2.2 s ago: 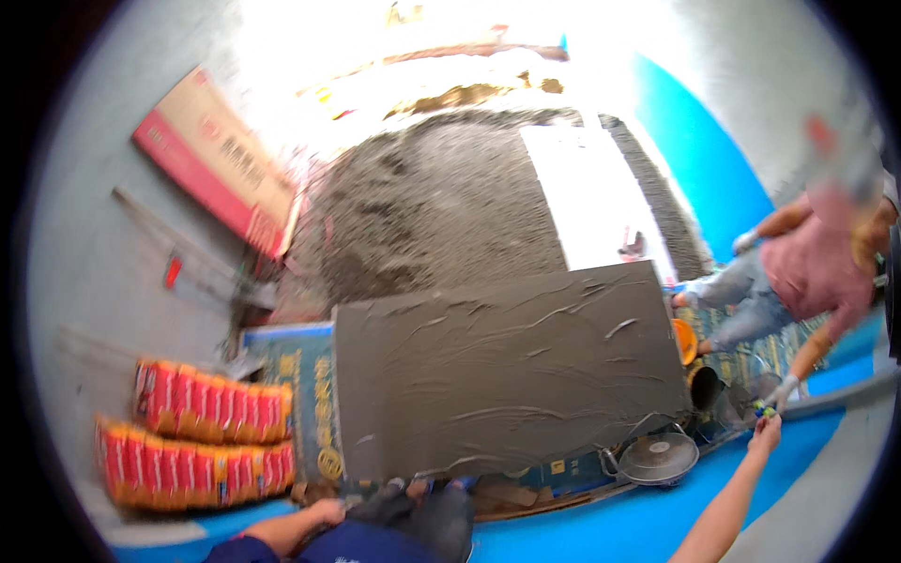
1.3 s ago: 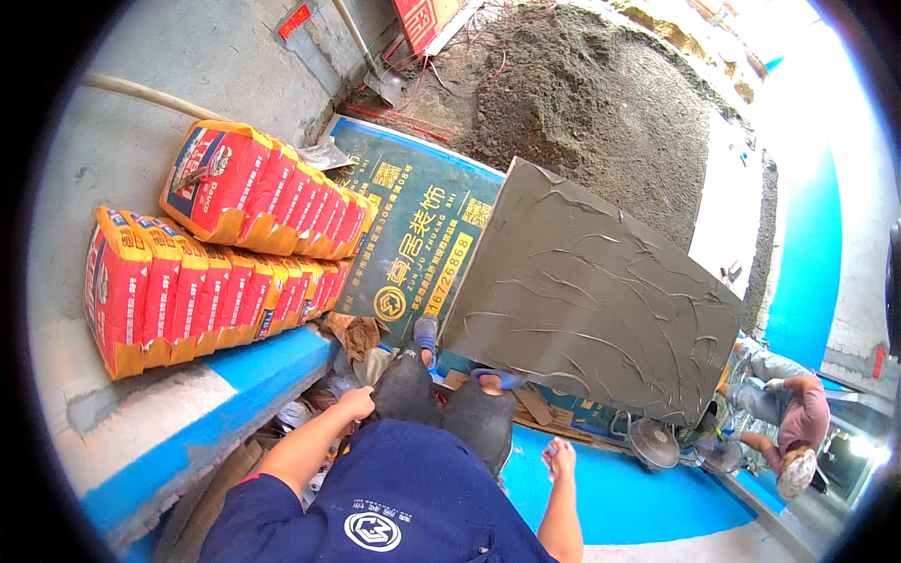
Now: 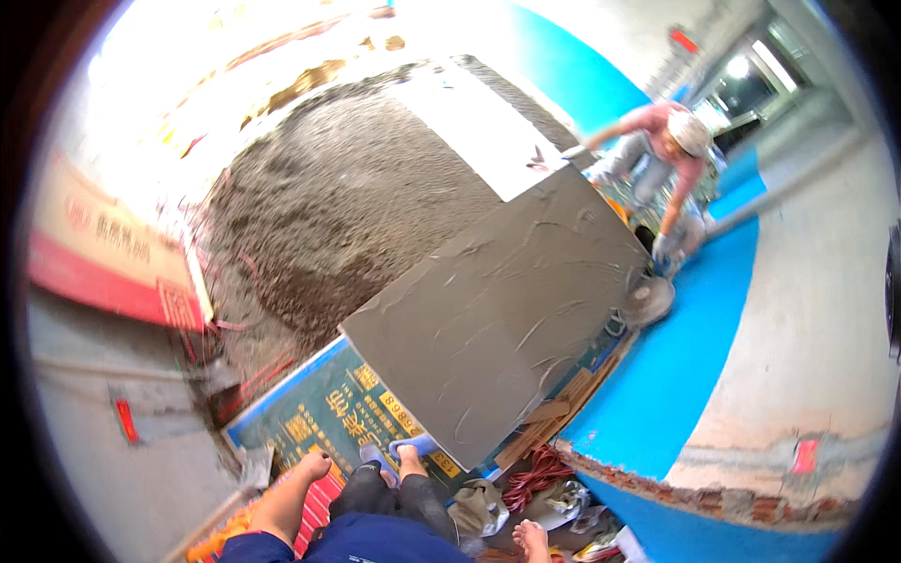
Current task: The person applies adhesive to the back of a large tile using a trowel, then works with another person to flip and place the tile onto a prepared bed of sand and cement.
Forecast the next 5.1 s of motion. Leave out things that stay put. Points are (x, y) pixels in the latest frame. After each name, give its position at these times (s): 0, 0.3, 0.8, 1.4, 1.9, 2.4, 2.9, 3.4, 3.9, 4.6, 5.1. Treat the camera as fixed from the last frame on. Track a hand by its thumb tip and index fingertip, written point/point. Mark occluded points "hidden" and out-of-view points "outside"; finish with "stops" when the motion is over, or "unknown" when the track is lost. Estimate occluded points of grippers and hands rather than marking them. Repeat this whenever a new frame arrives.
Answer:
large white tile with adhesive-coated back: (500, 312) (500, 312) (500, 312) (515, 312) (483, 303) (456, 264) (458, 253) (465, 249) (461, 228) (508, 197) (530, 235)
left hand: (327, 462)/(326, 462) (300, 408)/(295, 410) (342, 309)/(337, 323) (352, 310)/(347, 324) (322, 264)/(317, 276) (297, 218)/(292, 232) (297, 214)/(293, 229) (299, 214)/(292, 229) (267, 182)/(263, 189) (255, 210)/(244, 211) (337, 314)/(330, 304)
right hand: (524, 520)/(521, 523) (503, 490)/(489, 499) (501, 489)/(484, 497) (500, 479)/(485, 490) (464, 449)/(449, 455) (427, 400)/(412, 412) (416, 396)/(408, 412) (416, 393)/(408, 406) (416, 388)/(402, 398) (412, 371)/(402, 371) (429, 415)/(423, 414)

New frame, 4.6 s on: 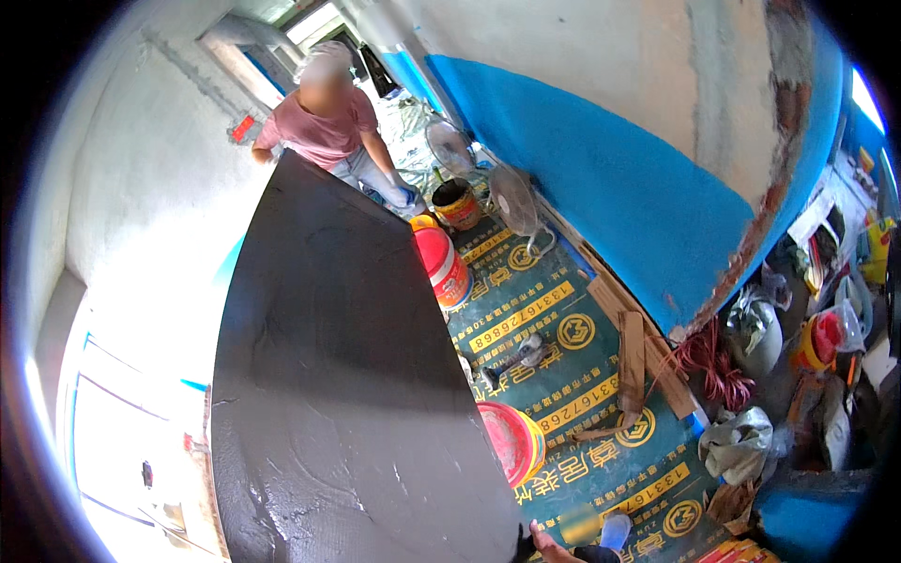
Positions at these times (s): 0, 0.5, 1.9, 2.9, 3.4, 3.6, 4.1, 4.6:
large white tile with adhesive-coated back: (352, 380) (369, 386) (522, 345) (570, 301) (513, 329) (486, 349) (399, 382) (362, 411)
left hand: outside outside (532, 559)/(538, 560) (626, 520)/(636, 520) (557, 543)/(568, 543) (518, 553)/(528, 553) outside outside
right hand: (530, 525)/(531, 532) (586, 522)/(584, 525) outside (803, 512)/(796, 497) (740, 484)/(731, 483) (663, 506)/(660, 504) outside outside

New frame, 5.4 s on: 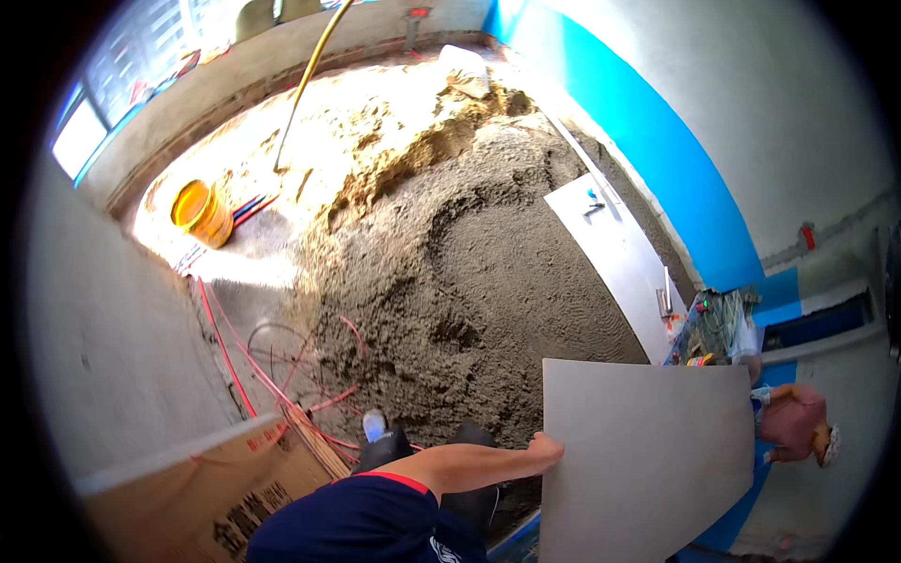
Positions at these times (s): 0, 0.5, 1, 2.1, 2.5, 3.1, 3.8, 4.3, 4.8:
large white tile with adhesive-coated back: (655, 450) (646, 396) (621, 322) (572, 305) (554, 309) (537, 294) stops
left hand: (563, 444)/(544, 441) (532, 369)/(516, 368) (529, 250)/(517, 253) (520, 219)/(518, 220) (496, 227)/(500, 228) (491, 224)/(493, 224) (493, 227)/(498, 231) (491, 232)/(497, 235) (497, 235)/(497, 237)
right hand: (748, 446)/(730, 450) (607, 458)/(587, 460) (518, 382)/(500, 377) (439, 272)/(440, 263) (431, 278)/(431, 269) (440, 275)/(440, 269) (451, 278)/(450, 276) stops

